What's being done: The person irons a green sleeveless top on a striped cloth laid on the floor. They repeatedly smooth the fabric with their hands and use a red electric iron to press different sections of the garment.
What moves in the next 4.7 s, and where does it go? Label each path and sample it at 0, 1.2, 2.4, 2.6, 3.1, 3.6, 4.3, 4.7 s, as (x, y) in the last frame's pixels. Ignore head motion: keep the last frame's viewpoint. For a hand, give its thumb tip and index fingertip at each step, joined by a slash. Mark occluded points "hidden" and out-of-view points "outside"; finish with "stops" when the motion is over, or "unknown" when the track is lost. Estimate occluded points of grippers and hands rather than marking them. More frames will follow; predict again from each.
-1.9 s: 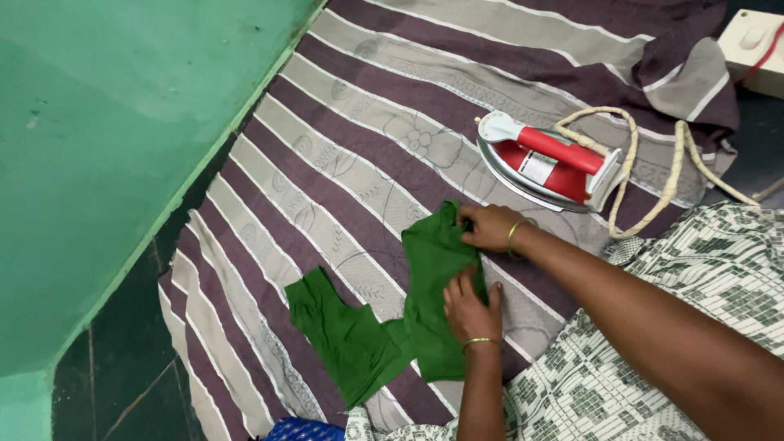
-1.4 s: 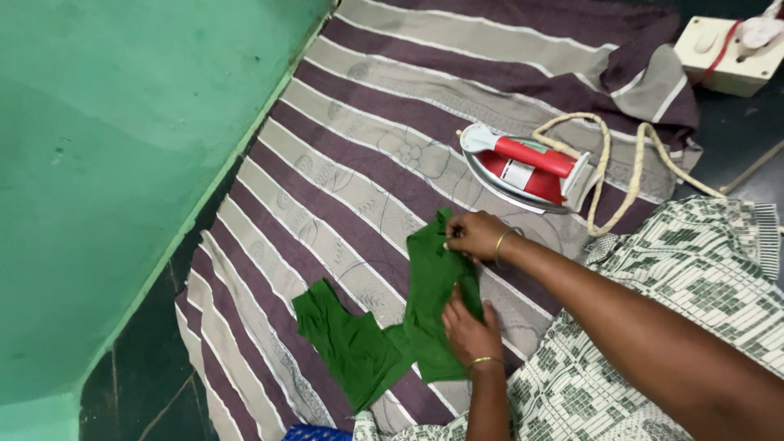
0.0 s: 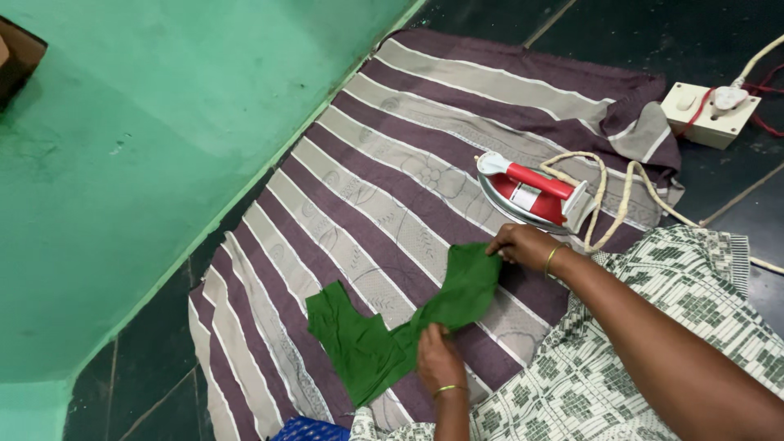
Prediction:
green blouse top: (404, 333) (200, 226) (371, 311) (375, 308) (382, 295) (380, 295) (379, 290) (377, 289)
left hand: (440, 343)/(443, 335) (162, 235)/(153, 230) (408, 343)/(393, 324) (425, 320)/(407, 304) (411, 299)/(394, 288) stops
right hand: (501, 254)/(488, 253) (287, 147)/(276, 143) (486, 305)/(476, 305) (485, 293)/(478, 289) (469, 282)/(465, 275) (471, 285)/(464, 284) (464, 279)/(467, 289) (457, 270)/(456, 283)

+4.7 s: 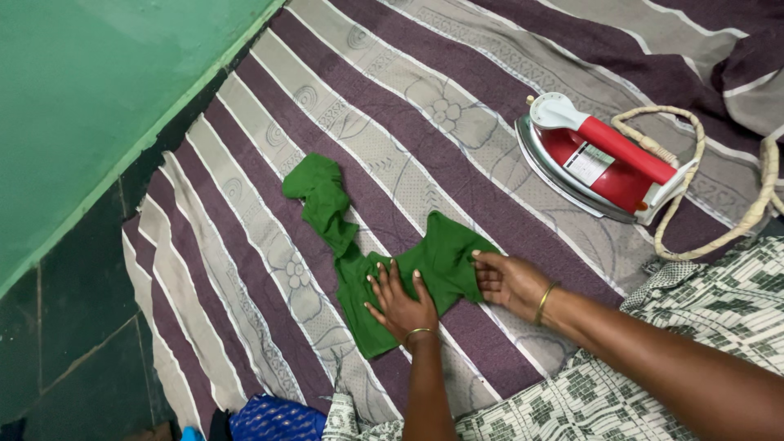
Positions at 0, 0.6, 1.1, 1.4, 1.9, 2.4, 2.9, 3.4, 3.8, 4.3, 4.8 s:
green blouse top: (368, 263) (370, 263) (370, 263) (377, 266) (381, 266) (380, 262) (379, 264) (379, 267) (381, 268) stops
left hand: (414, 272)/(391, 262) (413, 272)/(391, 260) (412, 275)/(389, 262) (472, 304)/(458, 289) (490, 299)/(475, 286) (482, 296)/(474, 284) (480, 297)/(476, 292) (489, 305)/(487, 298) (491, 301)/(486, 294) (503, 280)/(503, 254) (510, 298)/(497, 288)
right hand: (474, 252)/(471, 267) (484, 219)/(478, 237) (492, 257)/(496, 244) (493, 260)/(484, 249) (492, 276)/(484, 235) (498, 280)/(482, 232) (498, 272)/(483, 228) (521, 251)/(499, 237) (528, 250)/(509, 239) (526, 245)/(517, 243) (521, 228)/(516, 220)

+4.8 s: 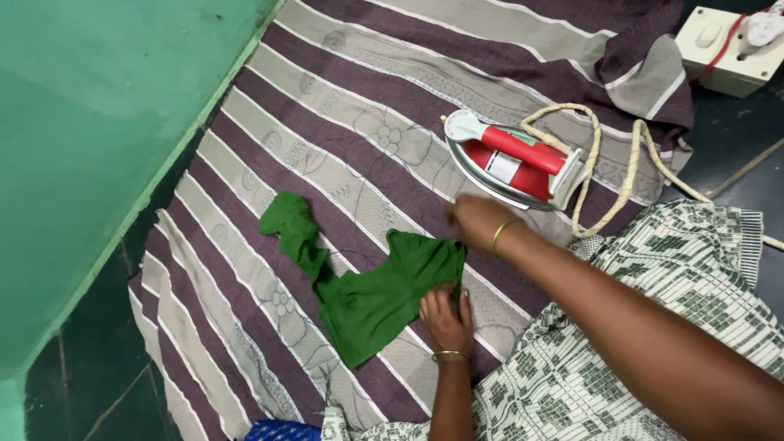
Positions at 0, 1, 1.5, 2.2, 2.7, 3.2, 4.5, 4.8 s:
red and white electric iron: (512, 162) (512, 162) (515, 161) (493, 177) (473, 236) (470, 234) (470, 262) (444, 228)
left hand: (463, 292)/(451, 285) (444, 281)/(444, 262) (458, 280)/(468, 256) (473, 301)/(475, 284) (473, 312)/(479, 302) (481, 309)/(483, 298) (389, 343)/(363, 327) (386, 345)/(362, 331)
right hand: (457, 228)/(453, 222) (467, 244)/(468, 241) (477, 141)/(479, 135) (442, 187)/(475, 165) (432, 255)/(449, 225) (412, 250)/(455, 235) (420, 293)/(452, 262) (386, 252)/(426, 227)

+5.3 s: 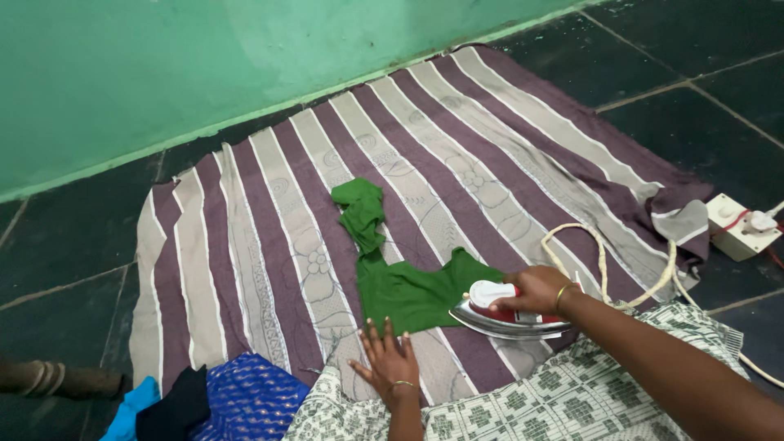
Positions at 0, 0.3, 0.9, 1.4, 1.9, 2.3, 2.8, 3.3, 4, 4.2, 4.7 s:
red and white electric iron: (514, 309) (510, 294) (496, 275) (497, 307) (479, 265) (478, 280) (487, 300) (471, 257) (508, 303) (527, 276) (550, 236)
right hand: (493, 310)/(508, 288) (490, 289)/(507, 269) (470, 262)/(496, 260) (479, 305)/(494, 286) (454, 251)/(479, 251) (450, 266)/(474, 263) (462, 297)/(487, 288) (440, 239)/(466, 249) (485, 298)/(510, 294) (497, 261)/(525, 268) (530, 206)/(551, 206)

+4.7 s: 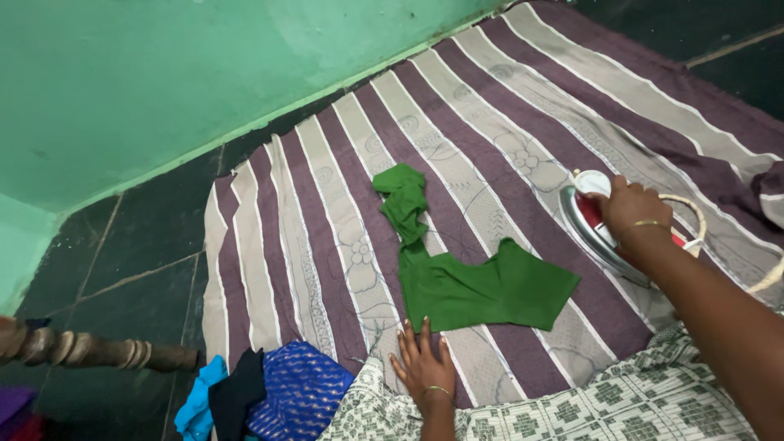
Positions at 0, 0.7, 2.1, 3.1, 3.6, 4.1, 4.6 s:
green blouse top: (437, 269) (437, 269) (453, 292) (460, 290) (473, 307) (488, 299) (486, 297)
left hand: (441, 339)/(423, 318) (436, 332)/(414, 319) (451, 319)/(431, 311) (463, 318)/(455, 309) (459, 313)/(449, 304) (440, 323)/(426, 316) (467, 318)/(435, 278)
right hand: (591, 195)/(619, 192) (511, 330)/(515, 291) (509, 335)/(497, 319) (494, 374)/(474, 320) (542, 350)/(506, 340) (590, 342)/(565, 337) (574, 318)/(559, 305)

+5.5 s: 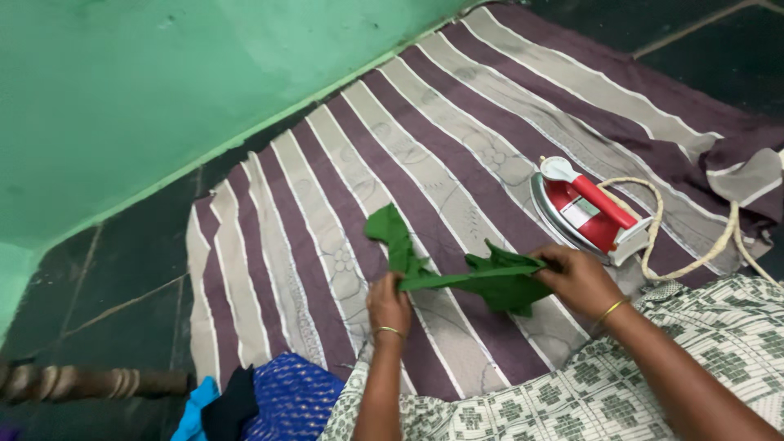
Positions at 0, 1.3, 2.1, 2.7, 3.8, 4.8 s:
green blouse top: (459, 279) (367, 174) (443, 289) stops
left hand: (401, 292)/(401, 277) (285, 228)/(286, 215) (395, 356)/(405, 339) (384, 339)/(374, 340) (382, 343)/(377, 345) (389, 352)/(388, 351)
right hand: (536, 276)/(528, 262) (466, 123)/(456, 115) (542, 261)/(530, 260) (487, 306)/(484, 296) (438, 315)/(455, 313) (434, 320)/(454, 311)

